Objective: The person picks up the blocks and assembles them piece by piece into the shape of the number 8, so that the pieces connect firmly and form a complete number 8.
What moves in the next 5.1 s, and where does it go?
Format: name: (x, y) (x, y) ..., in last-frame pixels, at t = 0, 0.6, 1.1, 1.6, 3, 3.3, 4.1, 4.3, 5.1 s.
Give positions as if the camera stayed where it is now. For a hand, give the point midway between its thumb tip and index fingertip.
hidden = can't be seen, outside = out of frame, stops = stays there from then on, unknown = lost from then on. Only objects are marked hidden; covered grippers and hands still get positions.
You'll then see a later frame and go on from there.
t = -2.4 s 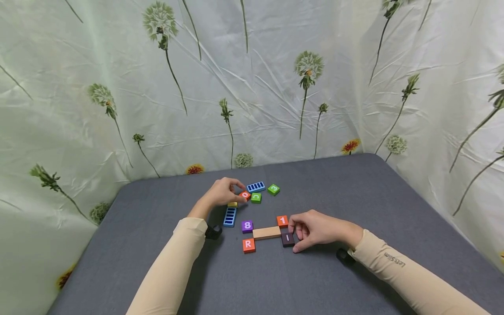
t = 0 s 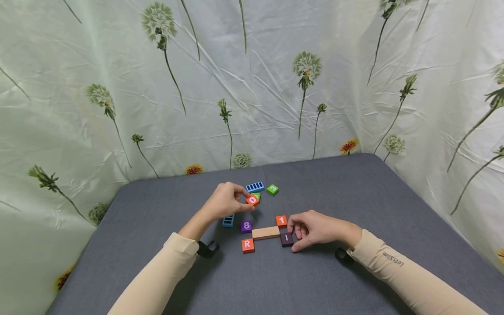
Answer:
red square block with number 0: (253, 200) (261, 221) (266, 243) (262, 263) (253, 265) (255, 263) (256, 259) stops
left hand: (250, 206) (259, 227) (262, 251) (259, 272) (250, 276) (251, 273) (252, 269) stops

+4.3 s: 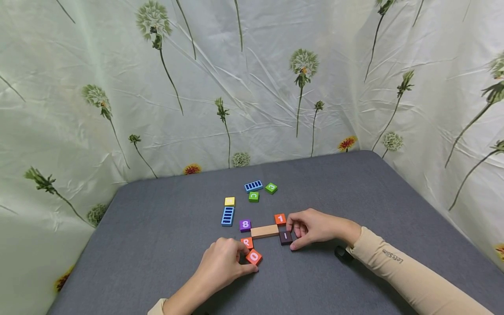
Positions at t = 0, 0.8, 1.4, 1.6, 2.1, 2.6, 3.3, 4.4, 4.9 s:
right hand: (290, 242) (290, 242) (289, 239) (290, 237) (290, 211) (284, 195) (273, 189) (268, 189) (268, 190)

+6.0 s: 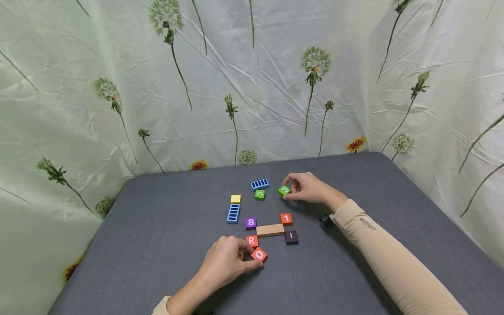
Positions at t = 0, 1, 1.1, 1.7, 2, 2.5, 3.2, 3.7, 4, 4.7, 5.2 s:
green square block with number 3: (284, 190) (285, 214) (285, 217) (287, 238) (289, 248) (290, 256) (291, 257) (290, 255) (289, 255) stops
right hand: (282, 194) (284, 219) (284, 222) (286, 244) (287, 254) (288, 262) (290, 262) (294, 264) (292, 264) (290, 261) (291, 260)

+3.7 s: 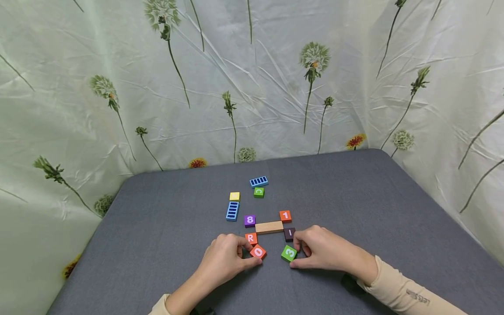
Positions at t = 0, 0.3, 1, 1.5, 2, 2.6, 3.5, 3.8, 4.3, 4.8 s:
right hand: (292, 262) (291, 262) (289, 258) (290, 257) (290, 258) (290, 257) (290, 258) (291, 256) (289, 233) (280, 193)

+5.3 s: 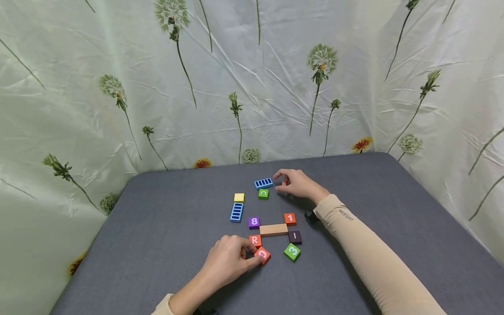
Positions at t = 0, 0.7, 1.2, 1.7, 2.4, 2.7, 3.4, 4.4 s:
blue rectangular block with ladder pattern: (264, 183) (263, 183) (263, 182) (265, 183) (267, 186) (269, 192) (280, 215) (282, 251)
right hand: (273, 185) (268, 183) (268, 184) (269, 184) (273, 189) (276, 194) (288, 218) (290, 254)

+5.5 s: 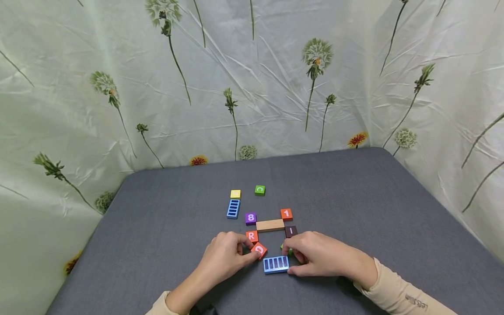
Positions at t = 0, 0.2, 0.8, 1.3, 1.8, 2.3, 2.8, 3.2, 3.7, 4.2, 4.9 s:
left hand: (254, 255) (254, 255) (255, 255) (255, 255) (255, 255) (255, 254) (255, 254) (254, 254) (254, 255) (253, 252) (241, 234)
right hand: (284, 267) (284, 268) (280, 267) (280, 264) (280, 264) (280, 264) (283, 260) (287, 259) (288, 259) (288, 259) (286, 246)

